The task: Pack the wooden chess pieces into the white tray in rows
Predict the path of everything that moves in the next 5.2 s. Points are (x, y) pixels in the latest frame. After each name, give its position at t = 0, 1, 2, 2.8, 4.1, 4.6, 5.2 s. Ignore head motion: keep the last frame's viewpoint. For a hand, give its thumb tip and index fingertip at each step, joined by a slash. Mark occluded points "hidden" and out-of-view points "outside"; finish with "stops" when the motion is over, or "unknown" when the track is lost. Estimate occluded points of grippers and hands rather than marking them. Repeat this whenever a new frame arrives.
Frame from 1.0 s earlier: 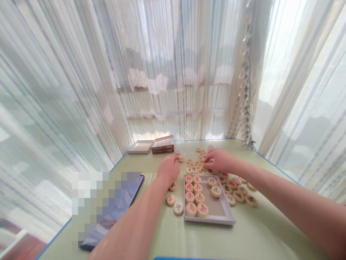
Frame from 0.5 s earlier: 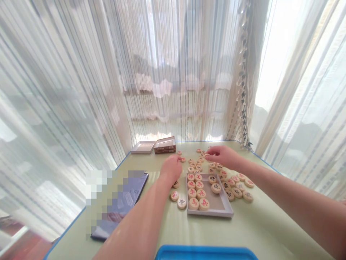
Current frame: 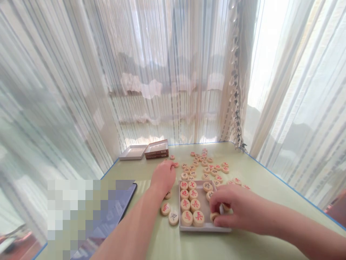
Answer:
right hand: (219, 221)/(218, 218) (205, 193)/(201, 188) (201, 191)/(202, 188) (213, 184)/(209, 179) (214, 188)/(207, 188) (215, 204)/(208, 206) (217, 203)/(209, 203)

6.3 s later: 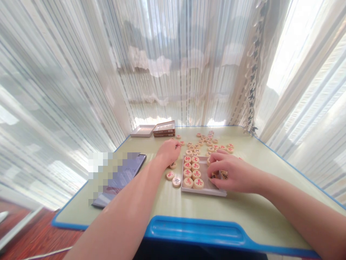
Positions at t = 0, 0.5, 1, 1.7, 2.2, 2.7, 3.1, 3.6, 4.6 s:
round wooden chess piece with black character: hidden hidden hidden hidden hidden hidden hidden (226, 152) (213, 178)
right hand: (216, 178)/(213, 182) (220, 156)/(215, 157) (220, 144)/(221, 141) (235, 148)/(229, 145) (226, 146)/(221, 146) (219, 155)/(209, 151) (218, 153)/(211, 150) (223, 153)/(222, 156) (216, 180)/(212, 180)

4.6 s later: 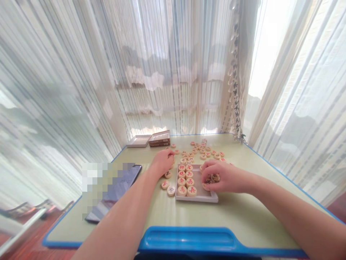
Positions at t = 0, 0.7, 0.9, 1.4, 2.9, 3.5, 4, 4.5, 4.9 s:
left hand: (171, 156)/(175, 156) (172, 156)/(175, 155) (172, 156)/(175, 155) (173, 156)/(176, 157) (177, 158)/(180, 158) (176, 159)/(180, 156) (192, 155)/(192, 155) (186, 152)/(187, 159) (184, 151)/(186, 158)
right hand: (207, 186)/(204, 186) (211, 186)/(207, 188) (209, 177)/(204, 177) (218, 154)/(214, 155) (221, 146)/(221, 154) (221, 147)/(220, 153) (220, 148)/(220, 154) stops

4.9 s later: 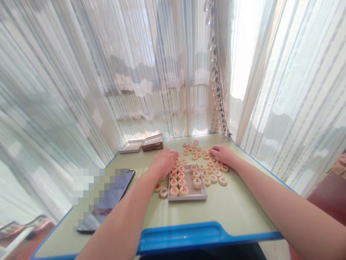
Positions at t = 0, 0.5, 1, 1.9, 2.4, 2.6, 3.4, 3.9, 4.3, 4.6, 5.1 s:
round wooden chess piece with black character: hidden hidden (174, 159) (185, 169) (192, 175) (192, 178) (195, 186) (197, 191) stops
left hand: (175, 154)/(178, 160) (179, 157)/(178, 165) (177, 159)/(183, 155) (189, 168)/(190, 161) (194, 180)/(199, 176) (195, 183)/(203, 181) (202, 191)/(203, 190) (200, 189)/(200, 190) (197, 184)/(198, 187) (196, 180)/(195, 185) (192, 177)/(188, 184)

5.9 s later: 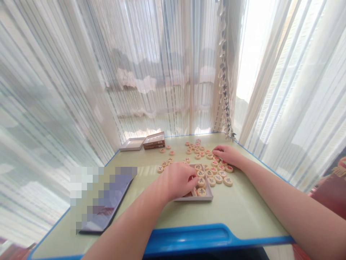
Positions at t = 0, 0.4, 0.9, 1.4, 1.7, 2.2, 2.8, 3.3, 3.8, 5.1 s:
round wooden chess piece with red character: hidden hidden (185, 175) (185, 175) (186, 178) (187, 179) (192, 173) stops
left hand: (195, 178)/(192, 184) (189, 165)/(189, 167) (183, 162)/(180, 165) (185, 164)/(180, 169) (186, 166)/(181, 170) (185, 165)/(181, 170) stops

